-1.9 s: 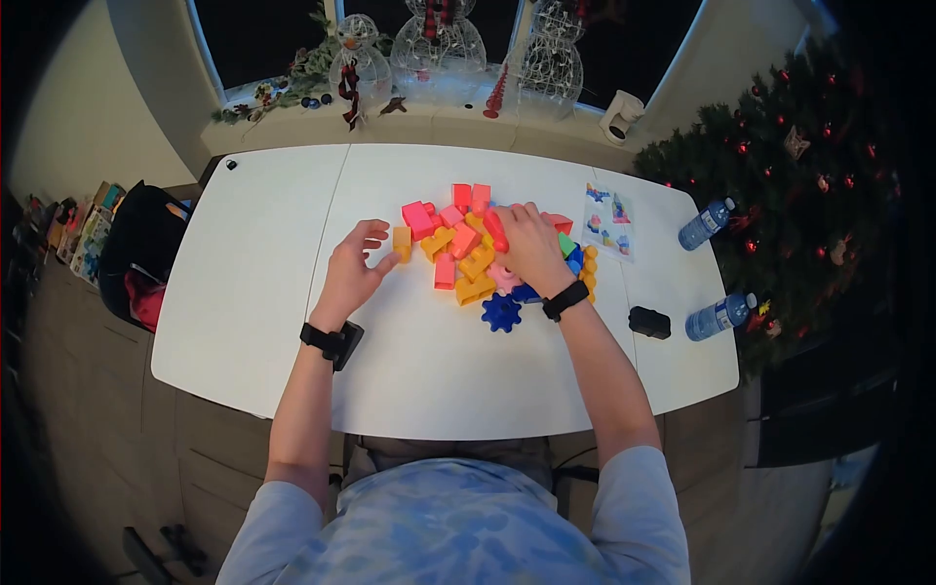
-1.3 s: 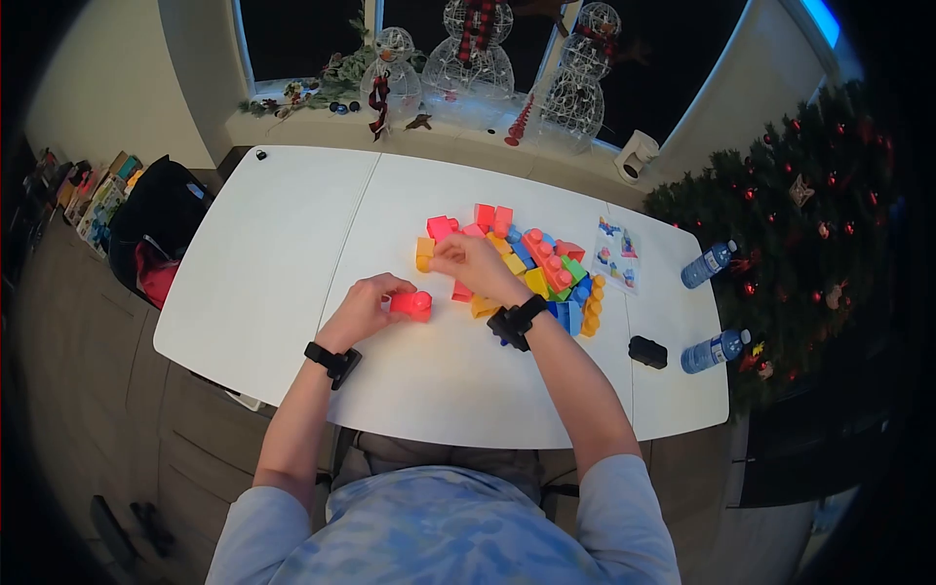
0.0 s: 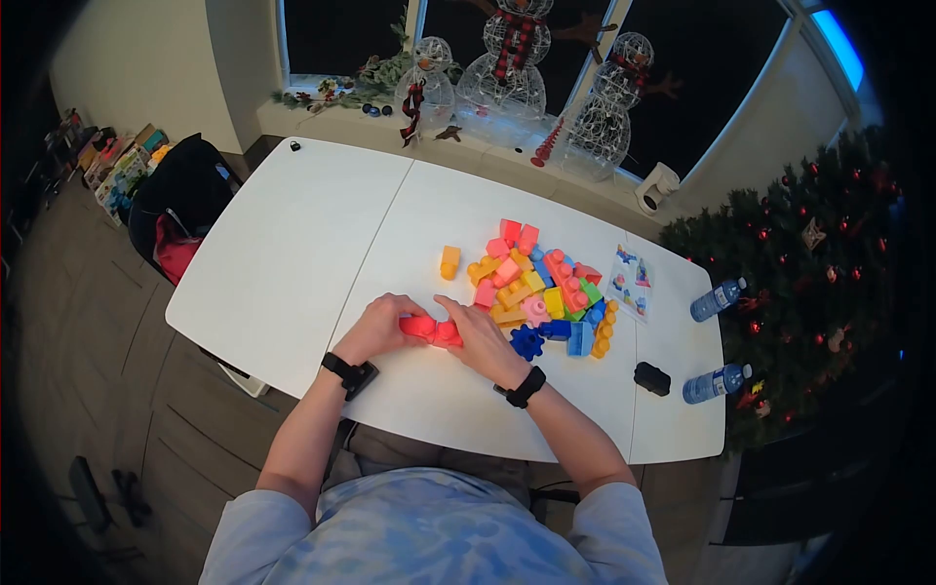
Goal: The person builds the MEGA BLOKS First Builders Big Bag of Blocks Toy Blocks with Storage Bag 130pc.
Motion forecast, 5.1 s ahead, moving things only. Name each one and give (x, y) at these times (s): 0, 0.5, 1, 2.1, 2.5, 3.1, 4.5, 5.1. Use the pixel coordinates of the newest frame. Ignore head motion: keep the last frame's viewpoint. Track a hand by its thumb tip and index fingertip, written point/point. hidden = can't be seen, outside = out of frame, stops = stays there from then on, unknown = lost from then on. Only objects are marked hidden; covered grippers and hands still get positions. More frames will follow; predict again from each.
red block: (509, 231) (509, 231) hidden (477, 350) (489, 356) (489, 356) hidden hidden
long pink four-stud block: (566, 279) (566, 279) (566, 279) (566, 279) (566, 279) (560, 272) (440, 342) (443, 345)
right hand: (450, 340)/(439, 297) (456, 317)/(456, 275) (498, 222)/(514, 209) (471, 356)/(469, 323) (500, 326)/(513, 291) (571, 276)/(576, 263) (457, 352)/(447, 323) (453, 355)/(452, 332)

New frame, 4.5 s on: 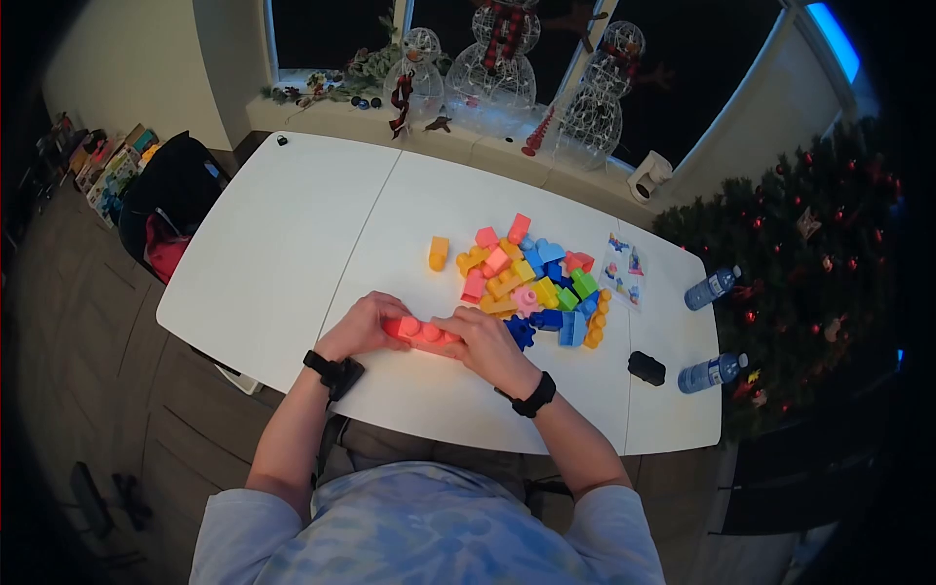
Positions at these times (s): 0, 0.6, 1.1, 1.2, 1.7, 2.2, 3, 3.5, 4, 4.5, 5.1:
long pink four-stud block: (429, 335) (433, 339) (444, 346) stops
long yellow four-stud block: (597, 319) (597, 319) (599, 318) (599, 320) (539, 277) (449, 324) (451, 329) (452, 330) (446, 331) (446, 330) (452, 325)
small pink block: (474, 287) (474, 287) (474, 287) (474, 287) (474, 287) (474, 287) (473, 287) (454, 289) (426, 318) stops
left hand: (403, 346)/(411, 319) (415, 346)/(413, 324) (419, 352)/(423, 329) (419, 355)/(422, 332) (416, 358)/(421, 308) (414, 355)/(422, 298) (414, 350)/(425, 306) stops
right hand: (446, 346)/(435, 316) (442, 348)/(440, 324) (587, 323)/(610, 309) (586, 324)/(609, 310) (541, 300)/(551, 271) (462, 332)/(458, 315) (478, 269)/(490, 253) (457, 277)/(468, 254) (429, 309)/(424, 298) (429, 318)/(423, 302) (466, 366)/(466, 319)

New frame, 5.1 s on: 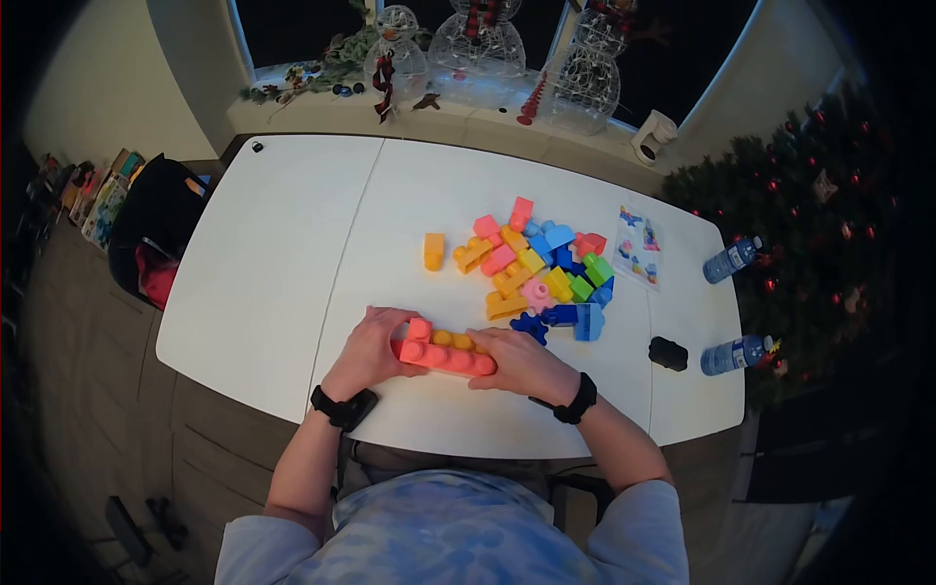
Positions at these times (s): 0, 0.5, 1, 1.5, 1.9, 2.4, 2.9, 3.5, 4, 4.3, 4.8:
long yellow four-stud block: (452, 339) (460, 336) (460, 337) (467, 339) (467, 338) (472, 334) (474, 333) (479, 333) (484, 332) stops
small pink block: (521, 214) (519, 218) (464, 294) (441, 329) stops
small pink block: (497, 260) (497, 260) (497, 260) (497, 260) (497, 260) (491, 263) (492, 256) (465, 327) stops
right hand: (472, 381)/(468, 328) (526, 216)/(511, 203) (463, 304)/(464, 275) (448, 324)/(445, 315) (448, 323)/(446, 314) (499, 252)/(490, 250) (508, 259)/(492, 242) (472, 328)/(474, 314) (474, 330)/(473, 317) (504, 252)/(490, 237) (492, 233)/(487, 223)

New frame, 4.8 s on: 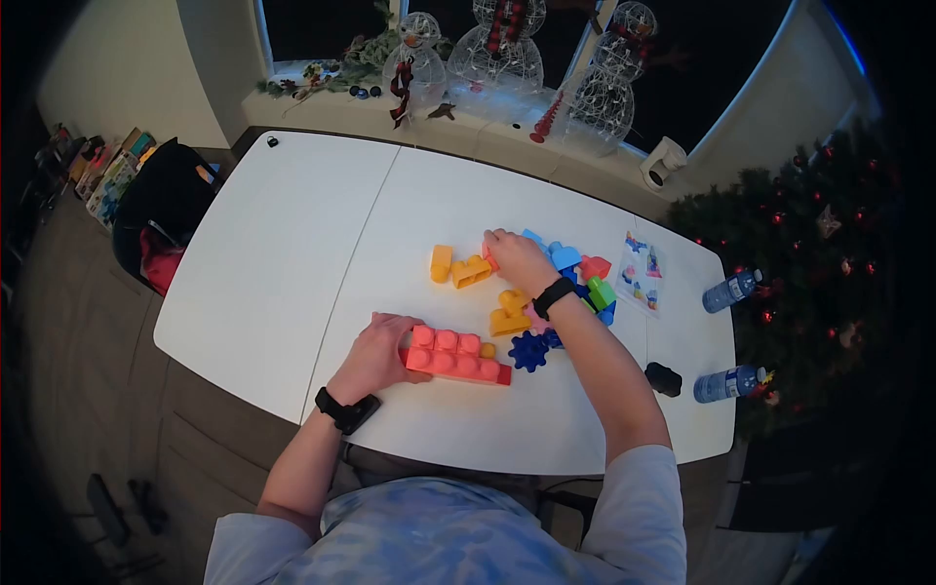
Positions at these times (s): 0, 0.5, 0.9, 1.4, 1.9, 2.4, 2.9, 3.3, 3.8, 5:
long pink four-stud block: (453, 366) (453, 365) (453, 366) (454, 364) (453, 361) (451, 356) (451, 356) (452, 354) (426, 357) (454, 361)
small pink block: (490, 256) (490, 260) (505, 328) (491, 345) (492, 341) (487, 333) (488, 333) (488, 332) hidden hidden
yellow two-stud block: (509, 323) (509, 323) (509, 323) (509, 323) (509, 323) (503, 316) (506, 319) (498, 309) (449, 323) (444, 336)
right hand: (499, 252)/(495, 242) (495, 264)/(485, 240) (513, 340)/(495, 309) (494, 343)/(485, 332) (514, 309)/(504, 302) (510, 322)/(504, 306) (516, 298)/(523, 296) (496, 320)/(492, 289) (440, 340)/(458, 303) (455, 345)/(448, 304)

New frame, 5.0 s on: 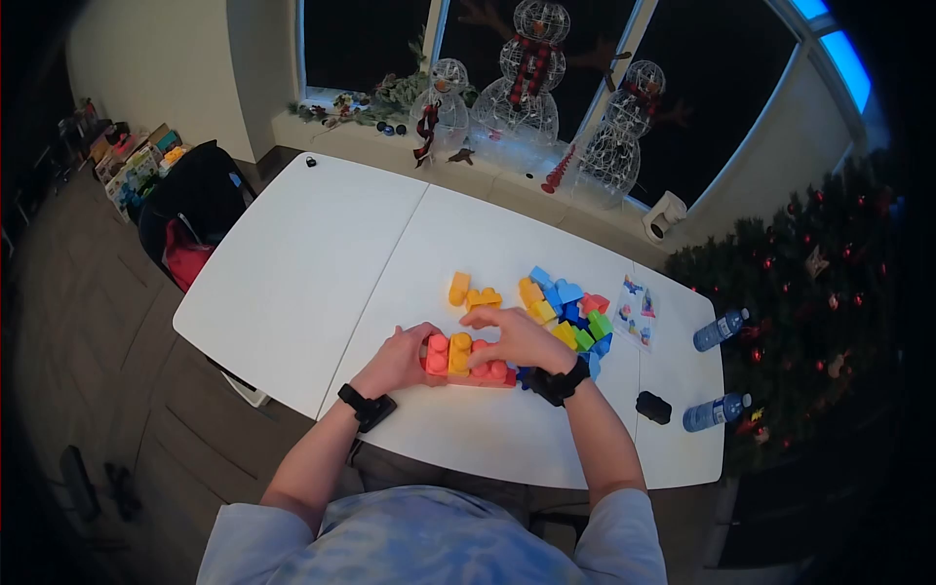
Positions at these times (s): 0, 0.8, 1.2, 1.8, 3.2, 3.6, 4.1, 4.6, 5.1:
yellow two-stud block: (483, 298) (487, 315) (483, 306) (489, 342) (481, 356) stops
small yellow block: (458, 288) (458, 288) (458, 288) (458, 288) (458, 288) (458, 288) (451, 281) (443, 334) (444, 334)
left hand: (442, 379)/(437, 336) (442, 381)/(438, 339) (442, 381)/(436, 337) (441, 380)/(437, 337) (462, 376)/(454, 329) (429, 287)/(451, 255) (451, 294)/(453, 274) (446, 341)/(448, 319) (445, 341)/(450, 321)
right hand: (472, 356)/(468, 321) (498, 306)/(492, 296) (485, 318)/(471, 294) (478, 342)/(486, 322) (461, 375)/(470, 320) (470, 379)/(476, 326) (466, 377)/(476, 327) unknown

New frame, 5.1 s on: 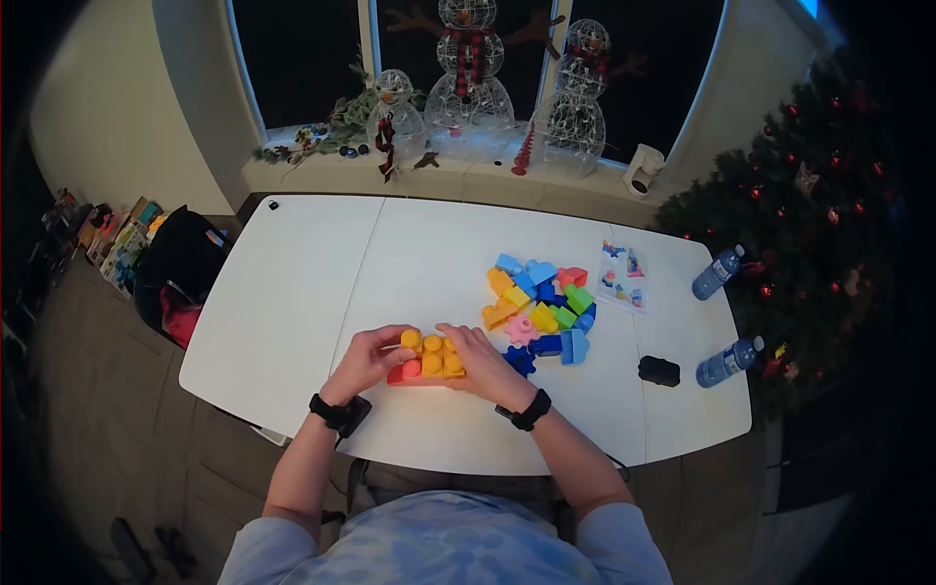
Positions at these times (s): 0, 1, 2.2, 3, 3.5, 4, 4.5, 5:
small yellow block: (500, 281) (490, 273) (475, 341) (475, 340) (476, 341) hidden hidden hidden
yellow two-stud block: (499, 313) (499, 313) (499, 313) (476, 321) (476, 324) (438, 335) (432, 344) (436, 344)
left hand: (411, 348)/(414, 327) (423, 380)/(413, 339) stops
right hand: (438, 377)/(439, 322) (497, 277)/(499, 260) (508, 319)/(496, 298) (479, 329)/(464, 319) (479, 333)/(469, 320) (439, 344)/(425, 319) (433, 346)/(425, 328) (439, 340)/(430, 324)

